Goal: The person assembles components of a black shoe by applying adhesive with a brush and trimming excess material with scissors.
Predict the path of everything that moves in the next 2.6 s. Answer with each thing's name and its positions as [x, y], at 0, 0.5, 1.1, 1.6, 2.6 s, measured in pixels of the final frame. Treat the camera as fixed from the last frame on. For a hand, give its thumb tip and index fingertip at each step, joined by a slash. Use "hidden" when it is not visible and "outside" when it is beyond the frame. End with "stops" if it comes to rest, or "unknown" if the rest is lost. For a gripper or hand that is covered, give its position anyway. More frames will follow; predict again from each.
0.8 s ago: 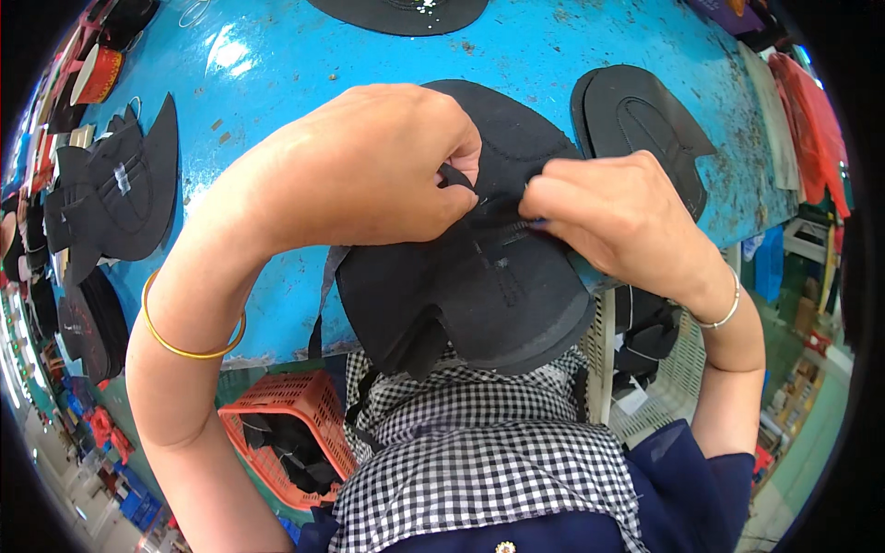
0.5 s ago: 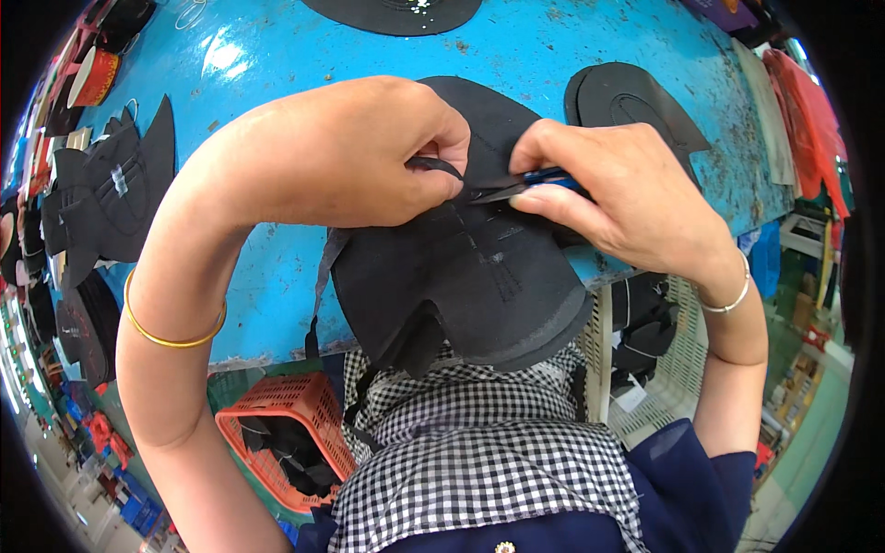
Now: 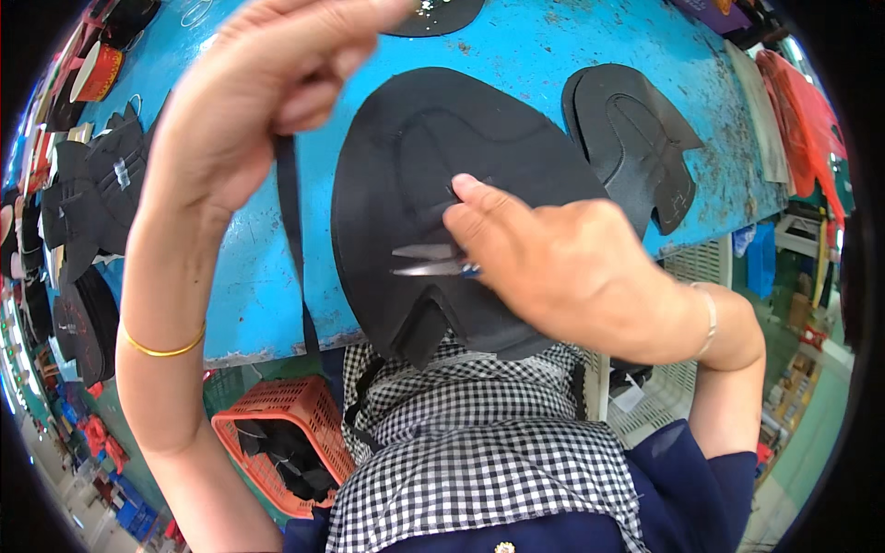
blue-handled thread snips: [449, 263] [734, 125] [555, 215] [515, 222] [494, 170]
long black fabric strap: [290, 214] [292, 260] [297, 306] [321, 269] [334, 269]
black shoe upper: [442, 207] [646, 108] [627, 122] stops
left hand: [359, 3]/[379, 24] [452, 153]/[432, 152] [452, 216]/[437, 192] [441, 197]/[426, 181] [428, 181]/[412, 175]
right hand: [500, 264]/[485, 221] [732, 133]/[709, 104] [560, 227]/[564, 209] [528, 234]/[532, 216] [495, 184]/[513, 158]

